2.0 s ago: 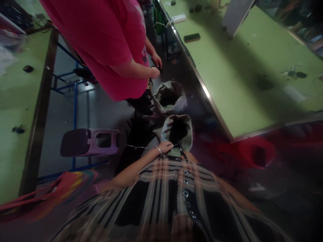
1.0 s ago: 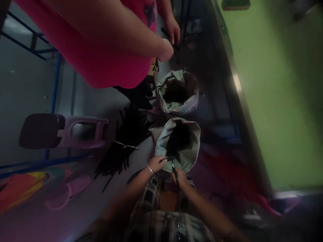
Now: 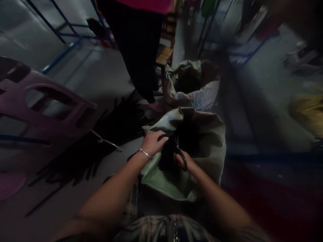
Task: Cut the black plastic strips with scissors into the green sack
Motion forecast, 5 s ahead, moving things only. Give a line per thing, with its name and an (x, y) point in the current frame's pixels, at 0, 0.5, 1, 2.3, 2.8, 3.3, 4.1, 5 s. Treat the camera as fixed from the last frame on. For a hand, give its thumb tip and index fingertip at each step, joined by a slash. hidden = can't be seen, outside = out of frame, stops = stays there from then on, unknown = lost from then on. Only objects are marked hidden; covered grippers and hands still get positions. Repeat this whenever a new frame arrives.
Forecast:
black-handled scissors: (180, 153) (182, 165) (182, 161) (183, 162) (181, 164) (181, 163) (181, 161) (181, 164)
black plastic strip: (159, 138) (162, 149) (163, 154) (169, 147) (168, 147) (169, 150) (167, 146) (169, 150)
left hand: (167, 139)/(167, 136) (169, 151)/(170, 144) (176, 152)/(176, 147) (174, 150)/(176, 149) (173, 151)/(173, 150) (175, 153)/(174, 154) (171, 149)/(170, 150) (174, 154)/(174, 153)
right hand: (175, 155)/(174, 156) (175, 168)/(173, 168) (176, 165)/(174, 163) (179, 167)/(181, 171) (177, 168)/(177, 166) (178, 166)/(179, 166) (178, 166)/(179, 170) (176, 166)/(176, 165)

